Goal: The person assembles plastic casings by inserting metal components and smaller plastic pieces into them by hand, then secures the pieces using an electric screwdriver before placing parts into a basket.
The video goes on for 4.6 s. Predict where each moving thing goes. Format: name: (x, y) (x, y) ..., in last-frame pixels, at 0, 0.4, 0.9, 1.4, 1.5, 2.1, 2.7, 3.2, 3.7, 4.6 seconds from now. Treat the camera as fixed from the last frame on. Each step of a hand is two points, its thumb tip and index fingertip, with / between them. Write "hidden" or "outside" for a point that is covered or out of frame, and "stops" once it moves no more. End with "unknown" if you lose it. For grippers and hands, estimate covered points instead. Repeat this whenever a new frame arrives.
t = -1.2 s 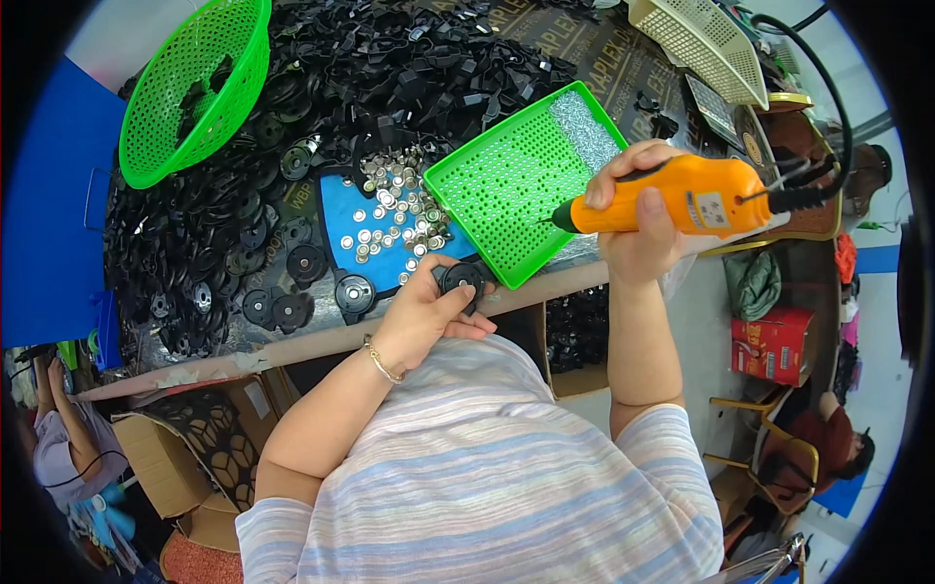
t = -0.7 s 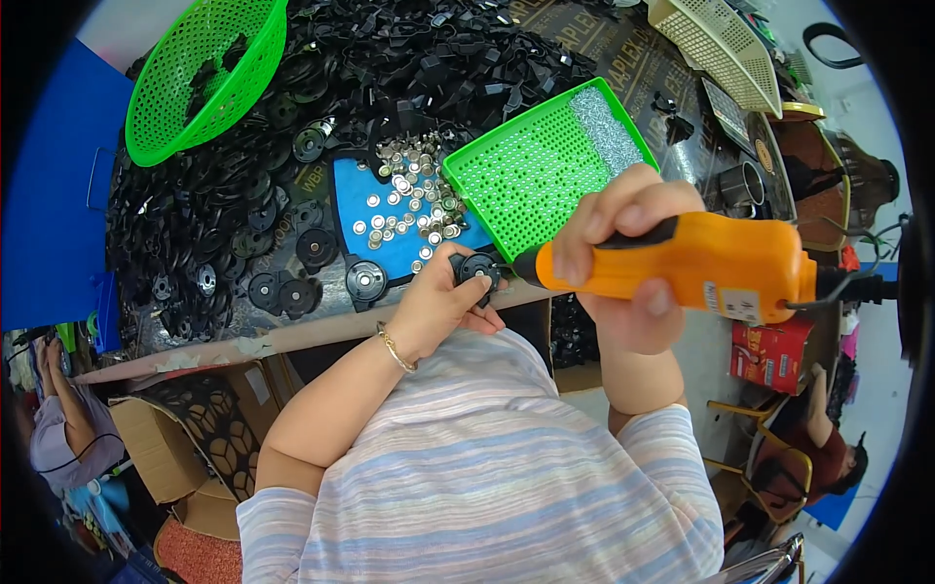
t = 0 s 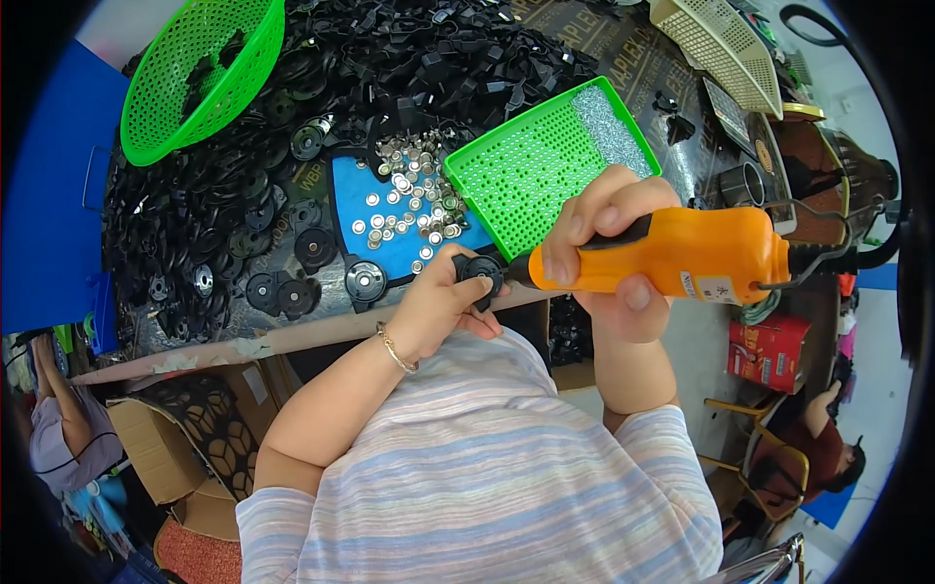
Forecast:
orange electric screwdriver: (665, 257) (691, 217) (670, 201) (668, 197) (684, 211) (636, 291) (688, 220) (664, 191) (681, 203) (640, 307)
left hand: (488, 280)/(479, 266) (486, 282)/(480, 268) (488, 283)/(482, 268) (489, 283)/(481, 267) (490, 283)/(481, 267) (488, 283)/(482, 269) (488, 283)/(480, 268) (483, 284)/(481, 252) (492, 307)/(489, 254) (494, 304)/(493, 257)
right hand: (627, 297)/(608, 217) (678, 229)/(662, 166) (616, 195)/(633, 153) (622, 191)/(633, 151) (666, 212)/(658, 160) (576, 329)/(582, 250) (656, 229)/(656, 165) (609, 180)/(628, 145) (670, 204)/(661, 153) (564, 375)/(558, 283)

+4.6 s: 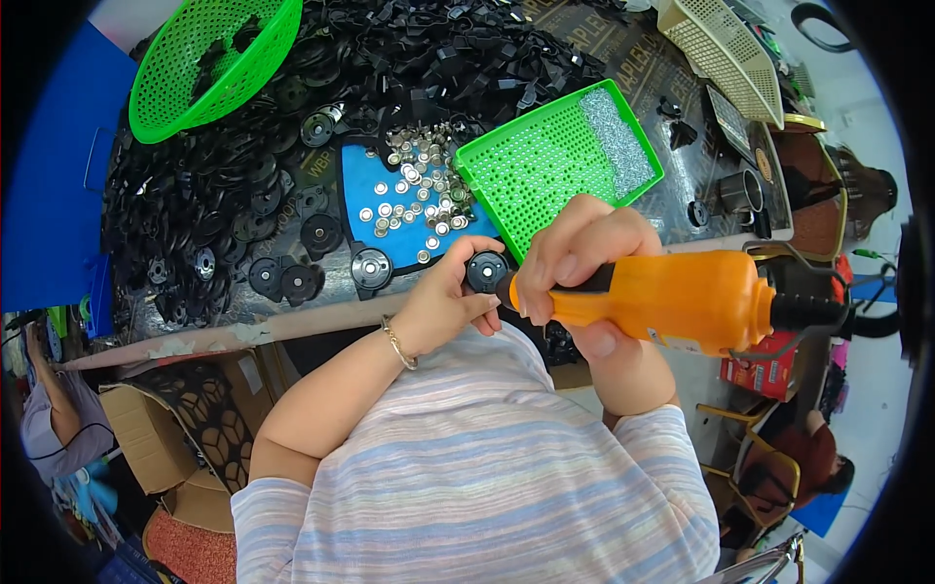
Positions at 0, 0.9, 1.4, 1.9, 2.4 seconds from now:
orange electric screwdriver: (650, 295) (715, 247) (702, 220) (690, 210) (727, 249)
round black plastic casing: (320, 234) (320, 234) (326, 237) (466, 279) (487, 267)
left hand: (496, 298)/(497, 251) (306, 194)/(284, 173) (326, 235)/(307, 216) (466, 281)/(468, 263) (490, 268)/(489, 262)
right hand: (576, 359)/(570, 272) (735, 257)/(710, 198) (681, 206)/(691, 175) (659, 194)/(671, 166) (725, 258)/(710, 202)

